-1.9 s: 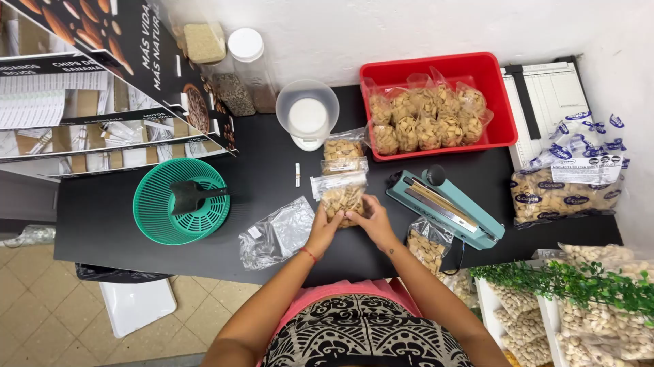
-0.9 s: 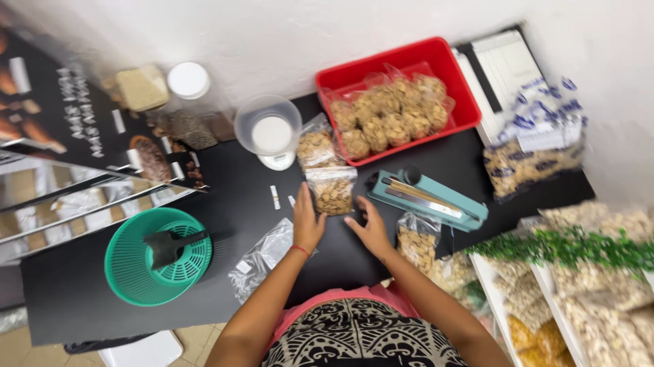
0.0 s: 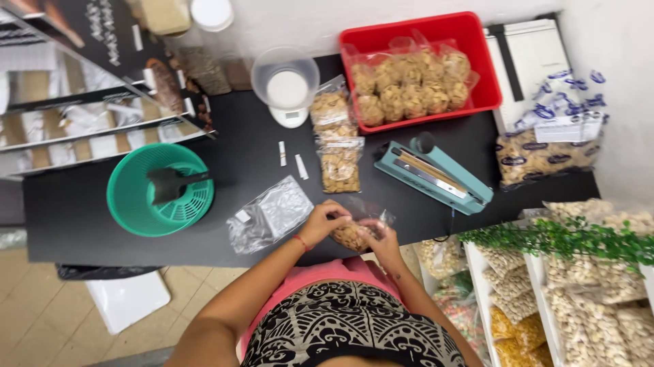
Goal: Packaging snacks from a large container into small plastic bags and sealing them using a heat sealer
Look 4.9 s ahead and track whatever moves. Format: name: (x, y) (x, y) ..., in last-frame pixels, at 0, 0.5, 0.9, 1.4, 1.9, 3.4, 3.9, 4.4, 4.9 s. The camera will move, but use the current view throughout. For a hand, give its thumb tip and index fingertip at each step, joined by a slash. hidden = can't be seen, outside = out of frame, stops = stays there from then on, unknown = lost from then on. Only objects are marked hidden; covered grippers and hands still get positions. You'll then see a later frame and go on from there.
small clear bag of cereal squares: (355, 232) (326, 224) (325, 229) (320, 236) (322, 233) (316, 228) (317, 225) (318, 234) (338, 223)
left hand: (351, 219)/(350, 213) (310, 204)/(316, 193) (318, 201)/(327, 200) (315, 212)/(321, 210) (339, 220)/(341, 212) (332, 217)/(331, 213) (298, 203)/(299, 201) (320, 231)/(325, 218) (338, 226)/(334, 224)
right hand: (357, 231)/(360, 222) (343, 210)/(341, 207) (345, 215)/(342, 214) (340, 217)/(341, 208) (339, 219)/(341, 217) (339, 219)/(347, 213) (344, 219)/(347, 215) (339, 227)/(344, 224) (371, 249)/(363, 249)

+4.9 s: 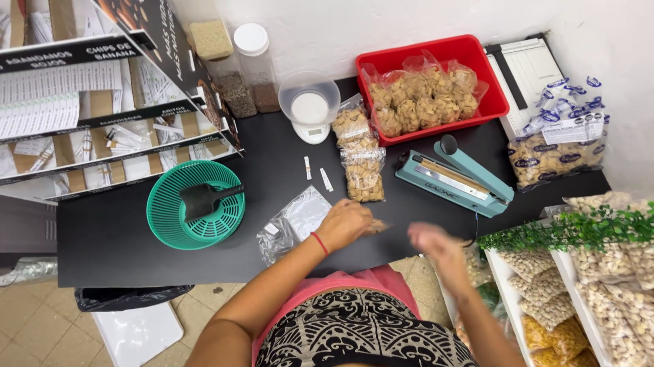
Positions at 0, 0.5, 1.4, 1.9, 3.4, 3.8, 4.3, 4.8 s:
small clear bag of cereal squares: (374, 225) (368, 246) (360, 238) (357, 237) (359, 228) stops
small white label strip: (326, 179) (326, 179) (325, 181) (325, 183) (360, 208) stops
left hand: (373, 229)/(369, 228) (369, 244)/(369, 244) (358, 231)/(354, 235) (363, 227)/(356, 229) (354, 204)/(352, 202) (354, 200)/(352, 199) (349, 195)/(346, 192) (352, 204)/(356, 196)
right hand: (417, 240)/(408, 243) (421, 244)/(422, 257) (323, 177)/(319, 166) (323, 176)/(324, 172) (361, 196)/(359, 193) (368, 212)/(360, 201) (384, 200)/(386, 182) (378, 204)/(389, 203)

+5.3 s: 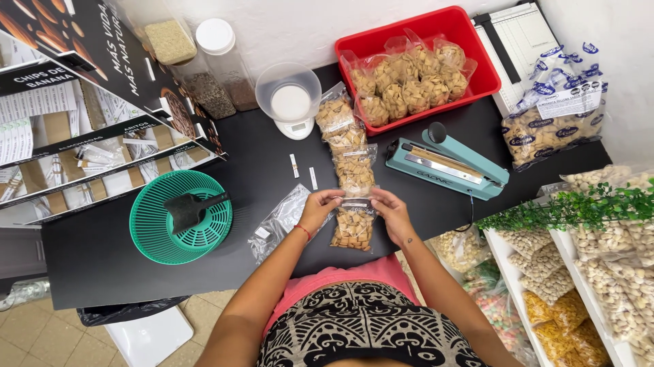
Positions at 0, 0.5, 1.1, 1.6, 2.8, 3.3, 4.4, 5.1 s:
small clear bag of cereal squares: (354, 226) (352, 225) (354, 228) (370, 223) (449, 183) (447, 184) (444, 187) (442, 188)
small white label strip: (355, 205) (353, 204) (366, 203) (374, 207) (457, 165) (454, 164) (451, 168) hidden
left hand: (342, 200)/(345, 190) (339, 198)/(341, 191) (360, 205)/(357, 205) (379, 200)/(377, 199) (450, 154)/(463, 148) (457, 102)/(459, 111) (454, 115)/(436, 128) (439, 121)/(424, 133)
right hand: (370, 202)/(373, 190) (373, 205)/(370, 196) (370, 207)/(371, 198) (359, 244)/(361, 219) (448, 190)/(446, 187) (448, 190)/(446, 188) (447, 193)/(445, 192) (444, 196)/(443, 193)

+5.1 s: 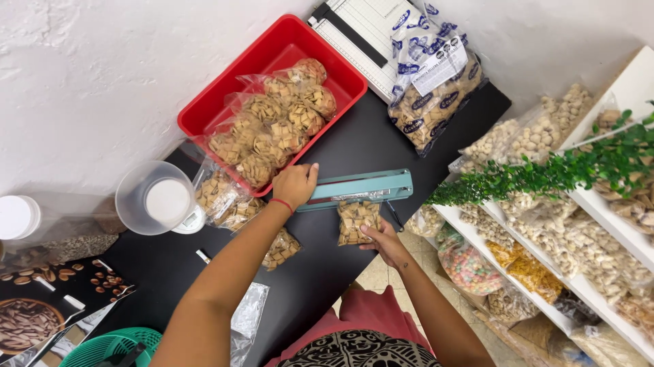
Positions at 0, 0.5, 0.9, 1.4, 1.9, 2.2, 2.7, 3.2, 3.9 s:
small clear bag of cereal squares: (359, 219) (358, 217) (358, 217) (357, 216) (356, 217) (357, 219) (357, 219) (356, 217) (343, 231)
small white label strip: hidden hidden hidden hidden (353, 195) (356, 197) (360, 195) (359, 195) (340, 211)
left hand: (317, 168)/(314, 178) (319, 166)/(312, 180) (316, 166)/(311, 178) (318, 168)/(310, 179) (321, 149)/(330, 163) (338, 198)/(342, 184) (360, 182)/(364, 179) (338, 184)/(344, 181) (316, 214)/(316, 206)
right hand: (363, 227)/(365, 217) (362, 226)/(363, 217) (364, 225)/(363, 218) (362, 224)/(362, 217) (360, 225)/(361, 216) (361, 226)/(361, 217) (360, 226)/(360, 218) (360, 224)/(359, 216) (348, 247)/(348, 230)

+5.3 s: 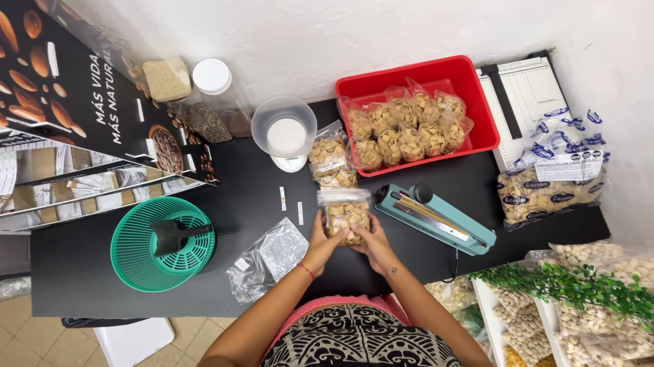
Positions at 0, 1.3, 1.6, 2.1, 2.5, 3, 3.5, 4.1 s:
small clear bag of cereal squares: (345, 217) (390, 260) (468, 312) outside hidden hidden hidden hidden
small clear bag of cereal squares: hidden (431, 314) outside outside hidden hidden hidden hidden
small clear bag of cereal squares: (338, 177) (412, 286) (481, 341) outside hidden hidden hidden hidden
small white label strip: (344, 197) (397, 235) (489, 291) hidden hidden hidden hidden hidden
left hand: (354, 229)/(321, 209) (398, 276)/(390, 243) (463, 329)/(459, 287) outside outside outside outside outside
right hand: (351, 223)/(364, 212) (449, 317)/(436, 297) outside outside outside outside outside outside

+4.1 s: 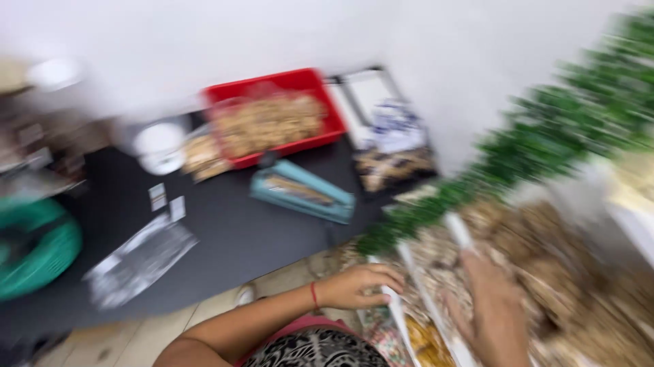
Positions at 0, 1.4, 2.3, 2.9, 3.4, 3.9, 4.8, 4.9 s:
small clear bag of cereal squares: (204, 156) (211, 195) (514, 250) hidden hidden hidden hidden hidden
left hand: (392, 299)/(402, 293) (197, 187)/(188, 180) (537, 264)/(523, 222) (520, 172)/(512, 172) (523, 187)/(508, 173) (552, 215)/(530, 184) (433, 260)/(458, 268) (390, 259)/(413, 259)
right hand: (443, 292)/(461, 254) (211, 191)/(227, 182) (514, 306)/(556, 277) (568, 260)/(587, 244) (553, 260)/(563, 241) (565, 251)/(574, 241) (389, 330)/(390, 283) (364, 310)/(363, 269)

